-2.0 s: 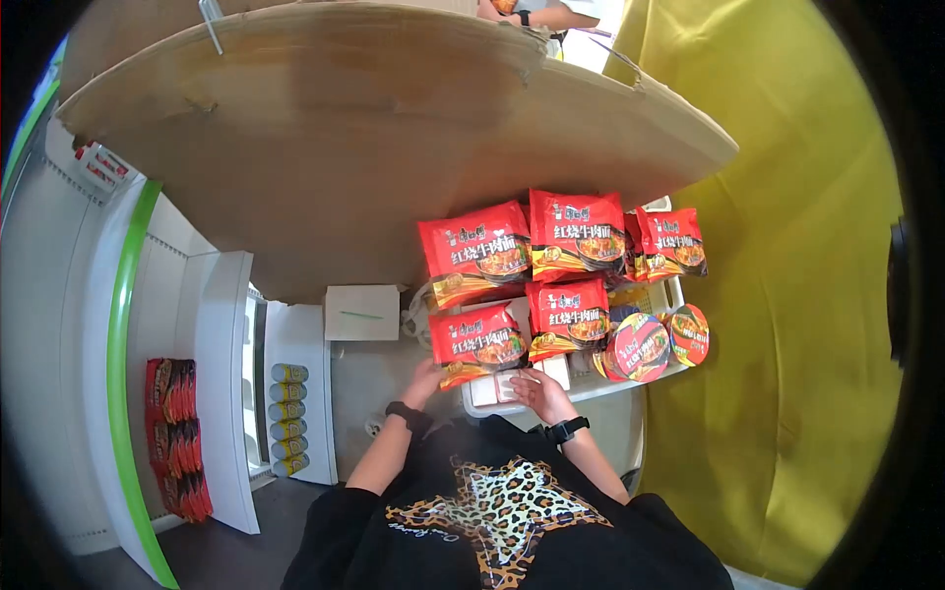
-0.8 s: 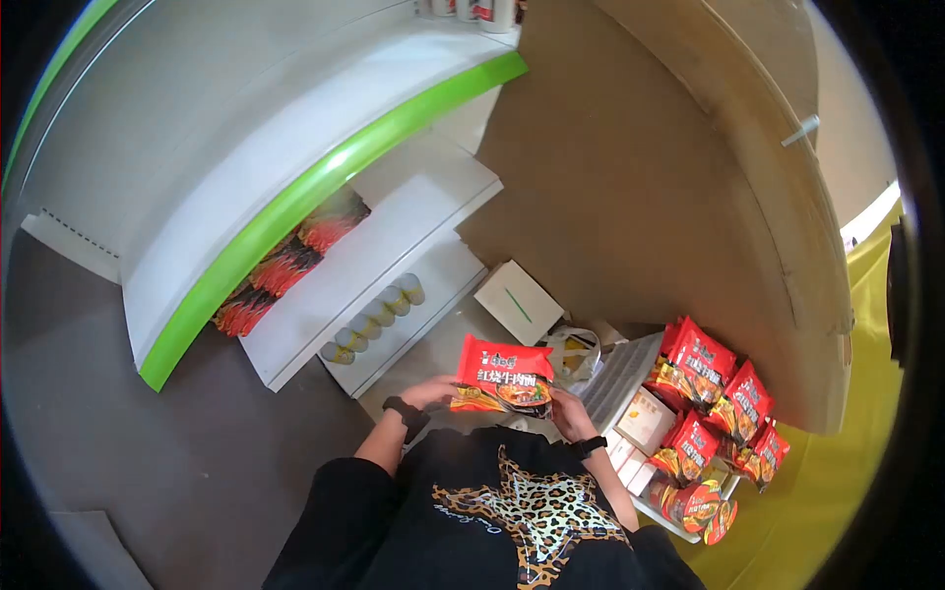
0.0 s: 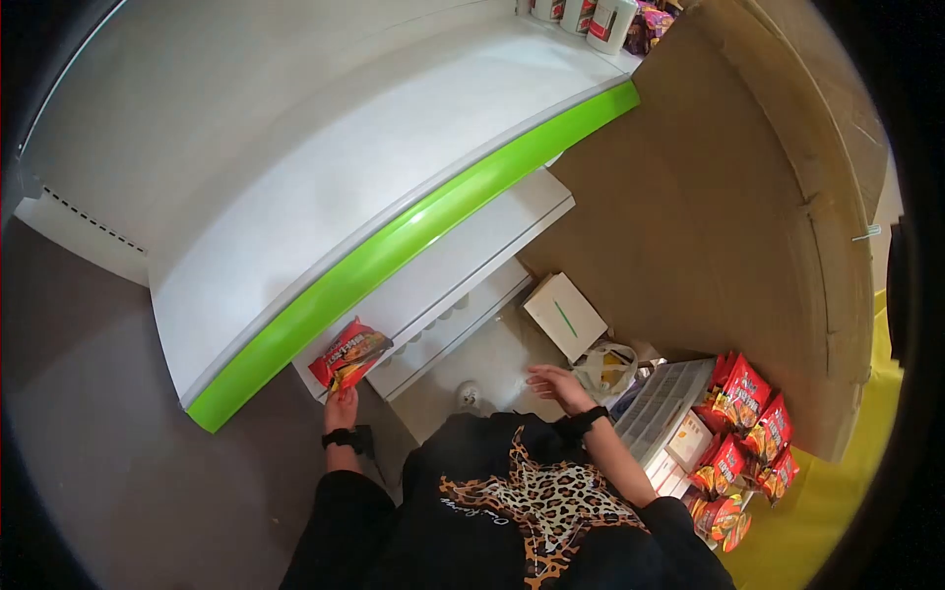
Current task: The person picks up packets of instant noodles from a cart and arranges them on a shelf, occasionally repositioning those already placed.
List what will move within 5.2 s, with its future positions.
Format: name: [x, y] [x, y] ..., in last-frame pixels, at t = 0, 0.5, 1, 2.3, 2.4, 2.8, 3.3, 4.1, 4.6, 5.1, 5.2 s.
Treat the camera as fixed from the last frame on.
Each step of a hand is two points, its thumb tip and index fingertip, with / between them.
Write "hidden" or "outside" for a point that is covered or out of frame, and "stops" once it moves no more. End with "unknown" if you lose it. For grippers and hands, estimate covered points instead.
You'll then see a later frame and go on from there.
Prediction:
red instant noodle packet: [350, 355] [342, 357] [327, 360] [337, 362] stops
red instant noodle packet: [740, 392] [740, 392] [740, 392] [740, 392] [740, 392] [740, 392] [712, 409] [585, 363] [428, 348] [390, 341] [390, 338]
left hand: [337, 387]/[338, 380] [339, 388]/[320, 380] [361, 371]/[339, 345] [610, 389]/[618, 374] [656, 399]/[659, 389] [713, 410]/[709, 412] [692, 419]/[695, 411] [546, 389]/[552, 371] [411, 387]/[411, 372] [367, 360]/[362, 353] [363, 359]/[358, 353]
right hand: [542, 374]/[531, 372] [582, 412]/[572, 412] [584, 421]/[575, 421] [690, 465]/[685, 456] [710, 468]/[706, 459] [733, 463]/[729, 453] [720, 446]/[716, 440] [620, 396]/[611, 391] [469, 343]/[463, 341] [416, 327]/[410, 319] [410, 328]/[408, 317]

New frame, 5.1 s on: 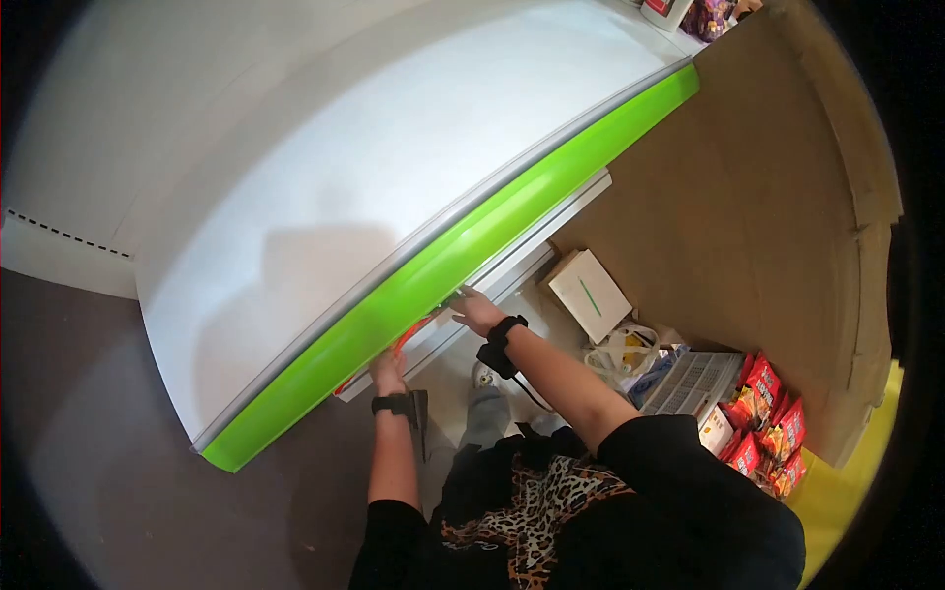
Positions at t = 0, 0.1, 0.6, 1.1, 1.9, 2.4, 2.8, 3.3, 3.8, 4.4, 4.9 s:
red instant noodle packet: [418, 324] [418, 322] [420, 306] stops
red instant noodle packet: [753, 392] [753, 392] [753, 392] [753, 392] [753, 392] [750, 394] [720, 404] [651, 391] [548, 359] [500, 277] [489, 262]
left hand: [390, 348]/[382, 338] [386, 346]/[377, 338] [446, 345]/[426, 313] [463, 344]/[445, 314] [705, 387]/[701, 380] [734, 404]/[730, 404] [698, 419]/[697, 418] [632, 412]/[638, 405] [512, 386]/[521, 379] [464, 306]/[468, 304] [461, 302]/[460, 299]
right hand: [452, 311]/[444, 300] [447, 312]/[442, 298] [581, 380]/[575, 377] [619, 434]/[613, 431] [754, 459]/[753, 445] [757, 447]/[754, 437] [741, 438]/[733, 436] [687, 409]/[674, 411] [599, 364]/[592, 369] [550, 274]/[541, 277] [527, 261]/[528, 250]

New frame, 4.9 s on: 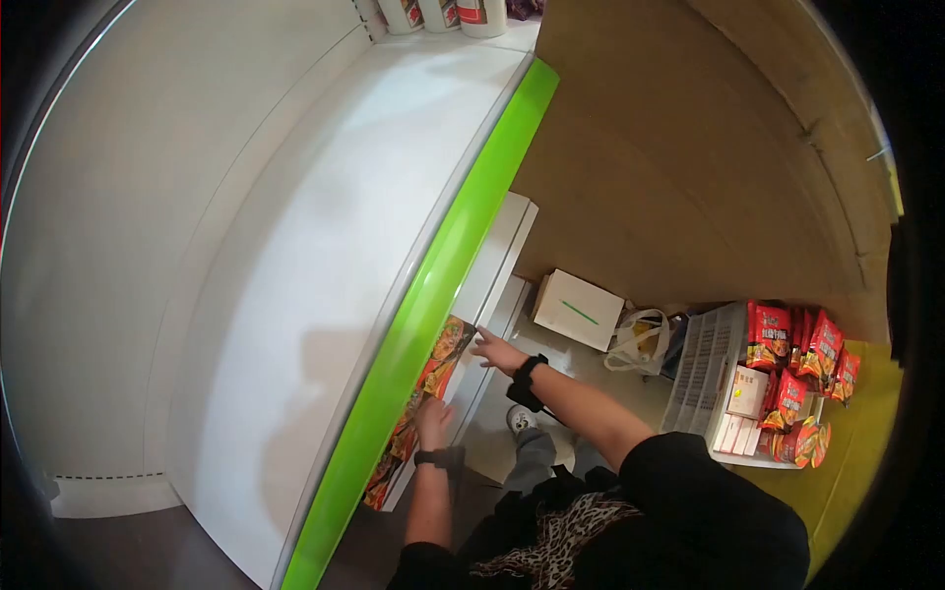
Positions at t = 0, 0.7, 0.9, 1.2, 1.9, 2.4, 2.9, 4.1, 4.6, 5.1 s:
red instant noodle packet: [446, 358] [432, 342] [432, 340] [434, 346] [434, 346] [434, 346] [434, 346] hidden hidden hidden
red instant noodle packet: [821, 348] [821, 348] [821, 348] [821, 348] [821, 348] [817, 360] [785, 398] [450, 368] [439, 364] [432, 352]
left hand: [438, 403]/[438, 398] [463, 385]/[443, 354] [466, 384]/[447, 352] [525, 407]/[507, 375] [771, 386]/[772, 375] [812, 377]/[806, 360] [783, 399]/[778, 396] [428, 394]/[436, 387] [408, 381]/[411, 379] [728, 532]/[734, 529]
right hand: [472, 350]/[474, 332] [663, 466]/[660, 462] [678, 483]/[673, 479] [705, 495]/[698, 491] [820, 418]/[823, 405] [829, 400]/[828, 391] [795, 427]/[793, 424] [497, 340]/[490, 339] [607, 407]/[600, 408] [658, 443]/[651, 441]

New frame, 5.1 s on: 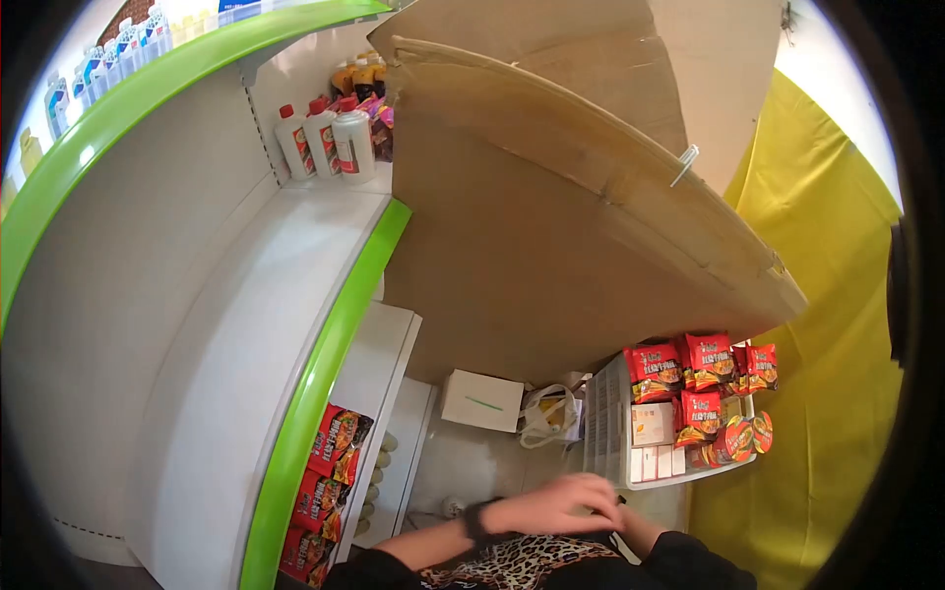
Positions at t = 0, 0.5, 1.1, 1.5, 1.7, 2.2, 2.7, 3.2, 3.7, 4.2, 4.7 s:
left hand: [599, 525]/[609, 523] outside outside [672, 589]/[653, 579] outside [703, 499]/[703, 501] [734, 461]/[735, 460] [755, 415]/[755, 415] [768, 379]/[763, 374] [763, 386]/[752, 382] [775, 396]/[769, 391]
right hand: [561, 488]/[556, 489] [600, 490]/[592, 488] [601, 495]/[595, 492] [631, 496]/[629, 490] [657, 499]/[656, 494] [729, 508]/[725, 503] [766, 535]/[762, 531] [788, 490]/[783, 487] [797, 425]/[793, 421] [783, 389]/[777, 381] [782, 390]/[777, 393]

